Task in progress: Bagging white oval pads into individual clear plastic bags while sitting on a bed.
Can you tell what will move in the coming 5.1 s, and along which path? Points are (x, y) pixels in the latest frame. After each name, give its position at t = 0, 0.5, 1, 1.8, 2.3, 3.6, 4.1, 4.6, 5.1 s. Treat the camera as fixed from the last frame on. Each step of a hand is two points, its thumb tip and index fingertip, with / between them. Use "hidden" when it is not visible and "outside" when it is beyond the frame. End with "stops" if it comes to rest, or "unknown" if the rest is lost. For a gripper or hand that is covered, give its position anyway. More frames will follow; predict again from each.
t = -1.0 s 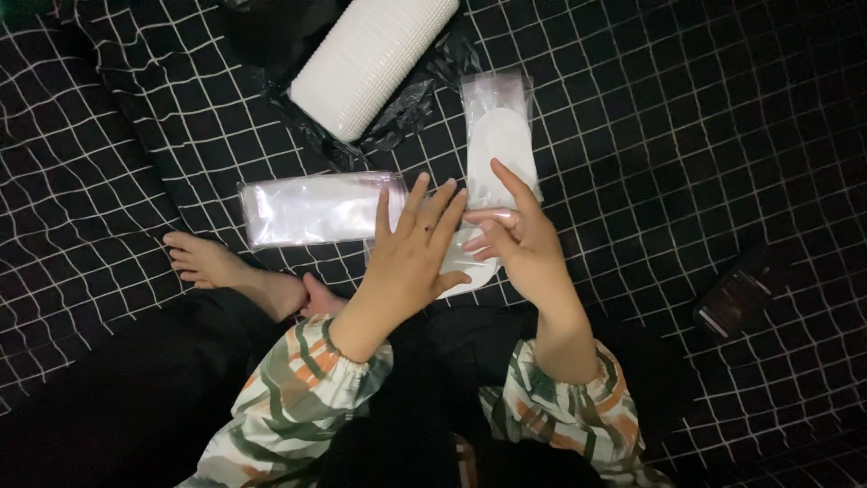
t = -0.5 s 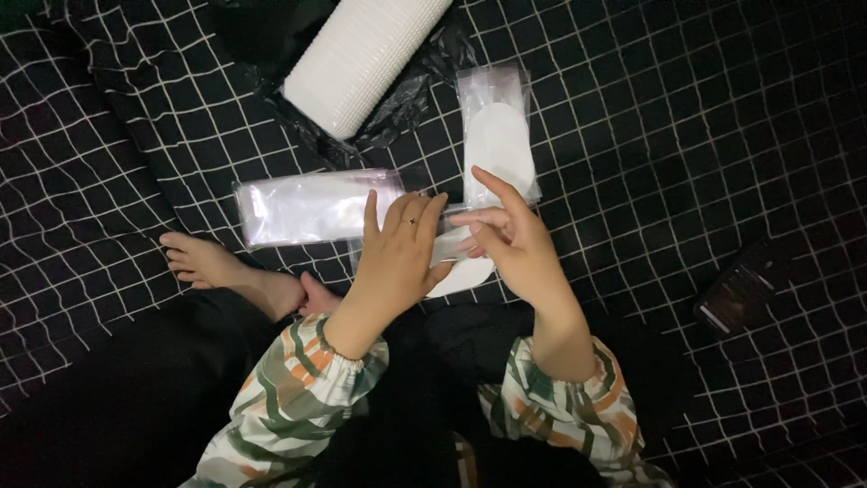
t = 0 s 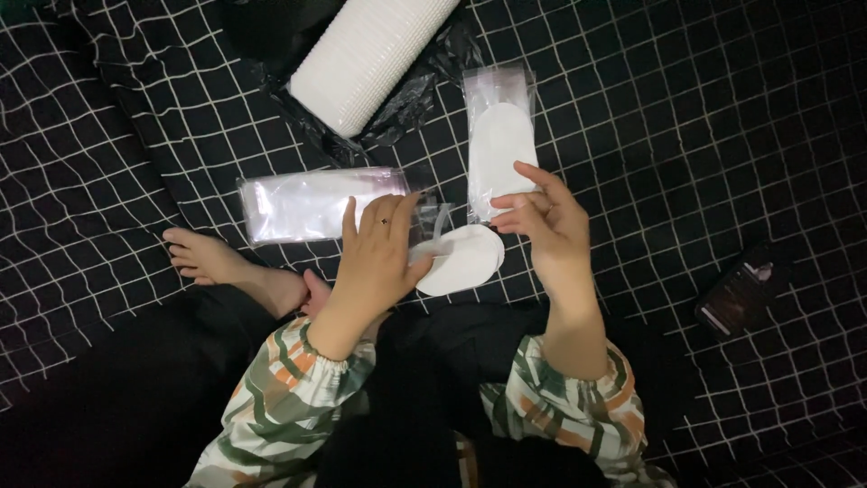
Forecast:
single clear plastic bag: (410, 239) (415, 244) (423, 260) (416, 241) (413, 238) (401, 237) (395, 232) stops
left hand: (427, 255)/(413, 197) (429, 263)/(420, 203) (420, 244)/(419, 205) (400, 254)/(410, 227) (394, 260)/(406, 228) (365, 244)/(366, 230) (360, 233)/(353, 209) (352, 225)/(332, 182) (351, 222)/(332, 181)
right hand: (524, 199)/(518, 167) (449, 258)/(451, 231) (466, 230)/(460, 222) (476, 220)/(478, 197) (445, 241)/(458, 187) (459, 230)/(436, 215) (473, 213)/(454, 207) (479, 211)/(460, 196) (471, 214)/(453, 202)

